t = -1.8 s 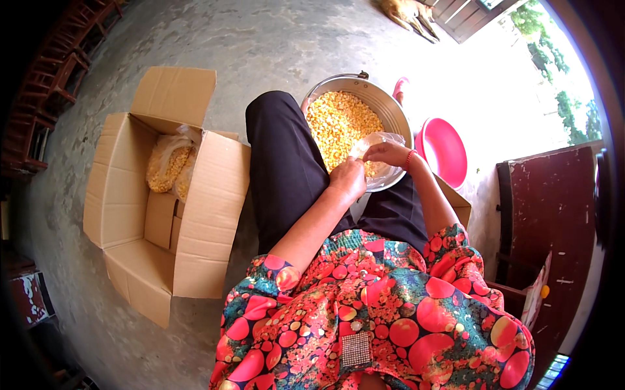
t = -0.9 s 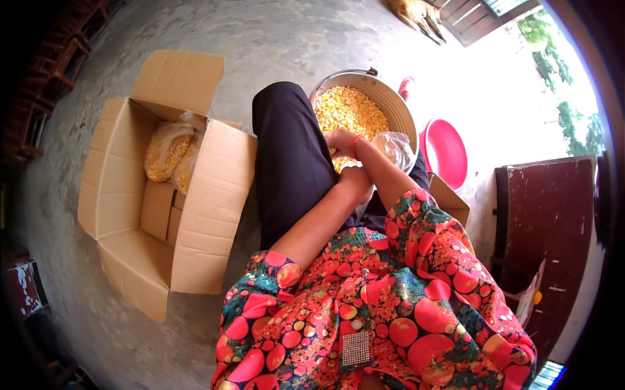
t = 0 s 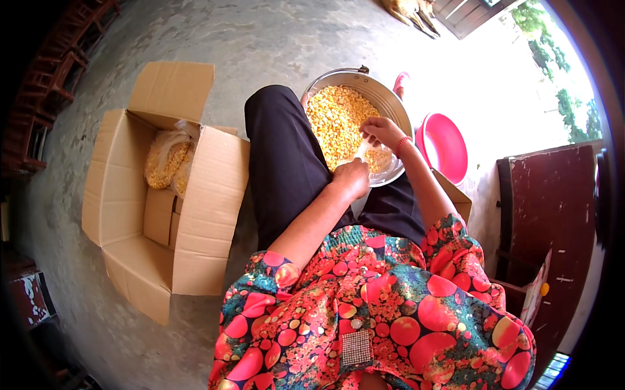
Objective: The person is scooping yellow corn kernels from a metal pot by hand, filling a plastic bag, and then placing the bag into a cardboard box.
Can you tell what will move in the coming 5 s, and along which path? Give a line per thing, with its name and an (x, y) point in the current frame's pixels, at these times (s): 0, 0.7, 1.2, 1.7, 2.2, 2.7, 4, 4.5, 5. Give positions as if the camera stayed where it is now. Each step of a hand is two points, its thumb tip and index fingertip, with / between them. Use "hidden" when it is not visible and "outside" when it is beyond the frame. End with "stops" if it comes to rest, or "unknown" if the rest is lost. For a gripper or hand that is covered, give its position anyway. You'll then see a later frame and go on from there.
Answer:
clear plastic bag with corn kernels: (378, 159) (387, 149) (375, 159) (378, 159) (388, 151) (391, 149) (378, 158) (379, 157) (390, 151)
left hand: (366, 179)/(360, 169) (371, 184)/(375, 172) (365, 173)/(359, 161) (368, 182)/(364, 168) (367, 188)/(371, 178) (366, 182)/(363, 175) (357, 157)/(370, 144) (364, 169)/(364, 159) (363, 182)/(361, 176)
right hand: (362, 131)/(358, 135) (311, 154)/(313, 155) (355, 115)/(350, 119) (360, 129)/(357, 132) (317, 155)/(320, 158) (326, 125)/(321, 130) (393, 131)/(392, 132) (354, 121)/(348, 117) (310, 152)/(309, 160)

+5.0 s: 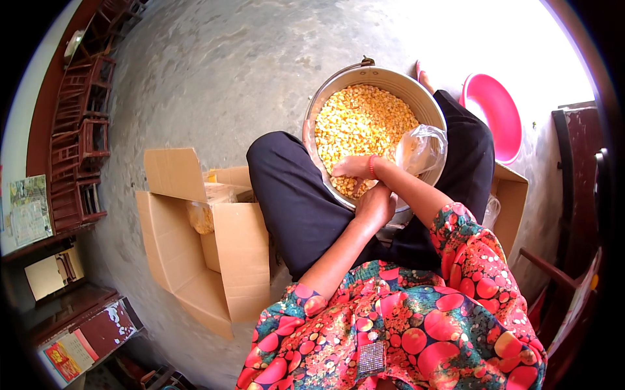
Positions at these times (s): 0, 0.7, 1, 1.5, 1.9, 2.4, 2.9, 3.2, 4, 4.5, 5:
clear plastic bag with corn kernels: (420, 154) (395, 163) (387, 166) (391, 170) (379, 166) (383, 163) (390, 171) (404, 159) (389, 174) (394, 170) (403, 156)
left hand: (392, 198)/(391, 189) (359, 169)/(357, 150) (344, 162)/(345, 148) (364, 162)/(367, 160) (351, 158)/(359, 160) (350, 157)/(360, 158) (361, 159)/(373, 163) (372, 166)/(378, 173) (353, 161)/(361, 160) (370, 168)/(377, 170) (374, 171)/(379, 174)
right hand: (331, 174)/(333, 180) (386, 156)/(384, 160) (402, 169)/(400, 172) (385, 147)/(374, 136) (394, 140)/(387, 128) (402, 167)/(398, 163) (361, 124)/(357, 129) (321, 130)/(323, 132) (369, 133)/(363, 144) (353, 120)/(349, 124) (318, 128)/(318, 133)

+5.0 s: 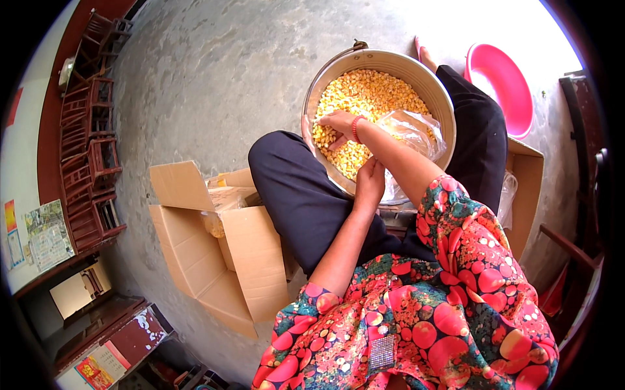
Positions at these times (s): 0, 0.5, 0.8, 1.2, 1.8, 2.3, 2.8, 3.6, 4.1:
clear plastic bag with corn kernels: (410, 140) (398, 154) (399, 151) (409, 141) (410, 141) (395, 159) stops
left hand: (381, 159)/(388, 161) (369, 154)/(378, 155) (365, 152)/(374, 153) (380, 160)/(385, 164) (382, 158)/(388, 162) (361, 152)/(370, 152) (377, 154)/(386, 154) (374, 153)/(383, 153) (365, 152)/(375, 153)
right hand: (319, 120)/(320, 125) (355, 100)/(352, 115) (383, 154)/(383, 155) (339, 136)/(340, 135) (331, 128)/(329, 134) (381, 136)/(378, 146) (364, 101)/(364, 107) (342, 97)/(337, 105) (382, 146)/(379, 151)

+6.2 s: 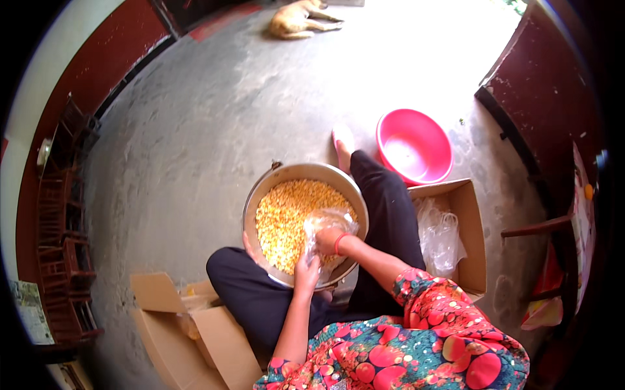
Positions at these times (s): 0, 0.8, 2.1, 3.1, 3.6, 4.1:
left hand: (317, 259)/(317, 252) (309, 252)/(303, 250) (297, 245)/(299, 237) (304, 238)/(307, 237) (305, 239)/(311, 239) (311, 245)/(314, 243)
right hand: (316, 250)/(324, 246) (332, 234)/(331, 232) (322, 249)/(320, 246) stops

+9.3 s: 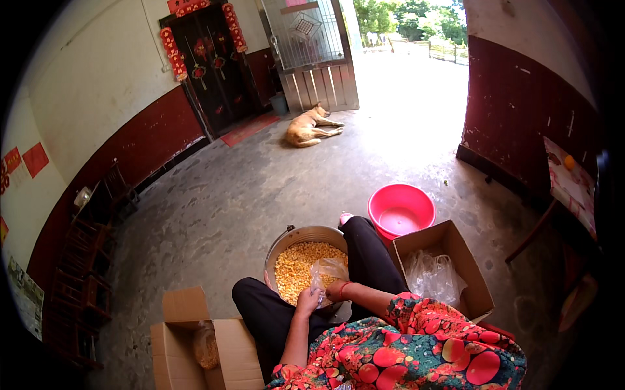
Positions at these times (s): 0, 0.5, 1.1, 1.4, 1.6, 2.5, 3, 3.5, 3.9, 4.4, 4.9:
left hand: (318, 290)/(321, 292) (319, 290)/(321, 292) (318, 291)/(322, 291) (321, 291)/(323, 292) (326, 291)/(325, 292) (341, 300)/(340, 292) (317, 287)/(324, 290) (293, 284)/(300, 282) (291, 286)/(294, 284) (320, 285)/(321, 282) (312, 283)/(316, 281)

